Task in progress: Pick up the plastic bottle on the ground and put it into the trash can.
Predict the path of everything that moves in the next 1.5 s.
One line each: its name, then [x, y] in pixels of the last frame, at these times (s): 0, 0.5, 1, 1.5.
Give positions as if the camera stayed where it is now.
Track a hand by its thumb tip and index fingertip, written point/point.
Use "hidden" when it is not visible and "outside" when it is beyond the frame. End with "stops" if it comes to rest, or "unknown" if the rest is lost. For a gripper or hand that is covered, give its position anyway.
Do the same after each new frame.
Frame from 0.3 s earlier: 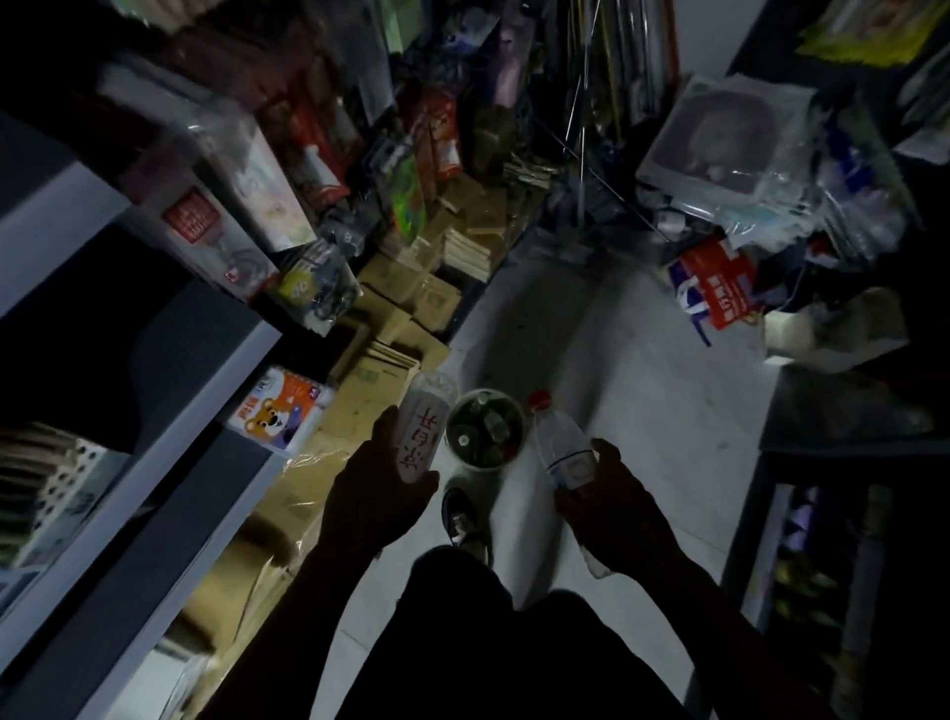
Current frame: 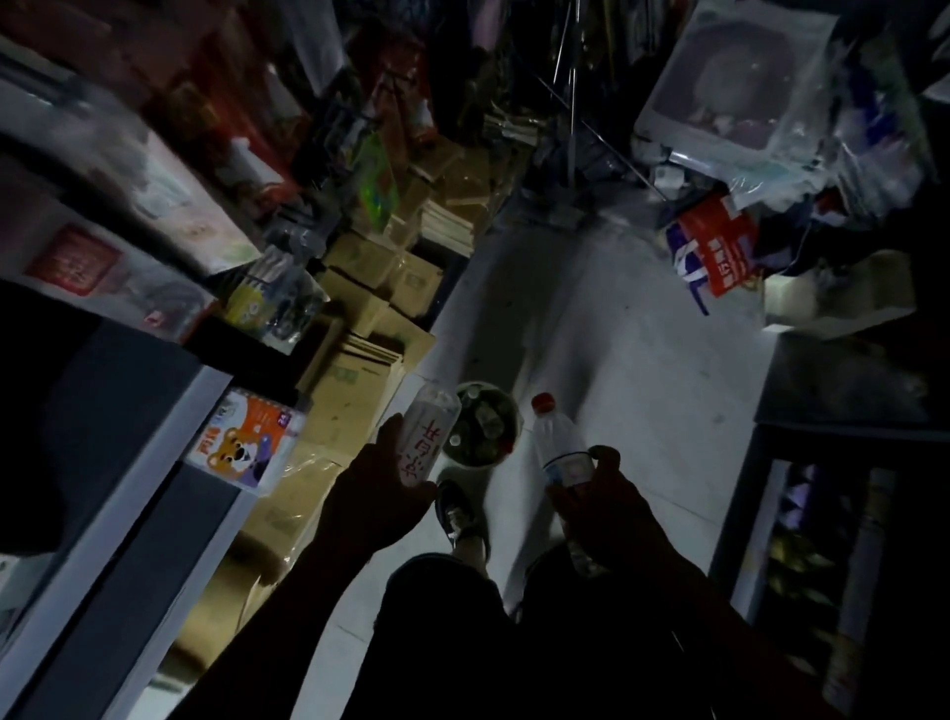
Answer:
clear bottle with white label and red characters: [423, 439] [463, 411] [469, 411] [469, 402]
red-capped bottle with red and white label: [568, 474] [531, 423] [505, 410] [509, 407]
left hand: [432, 481]/[400, 413] [474, 424]/[446, 411] [479, 422]/[455, 413] [479, 415]/[460, 410]
right hand: [546, 482]/[590, 452] [523, 425]/[538, 418] [500, 414]/[505, 412] [502, 412]/[521, 394]

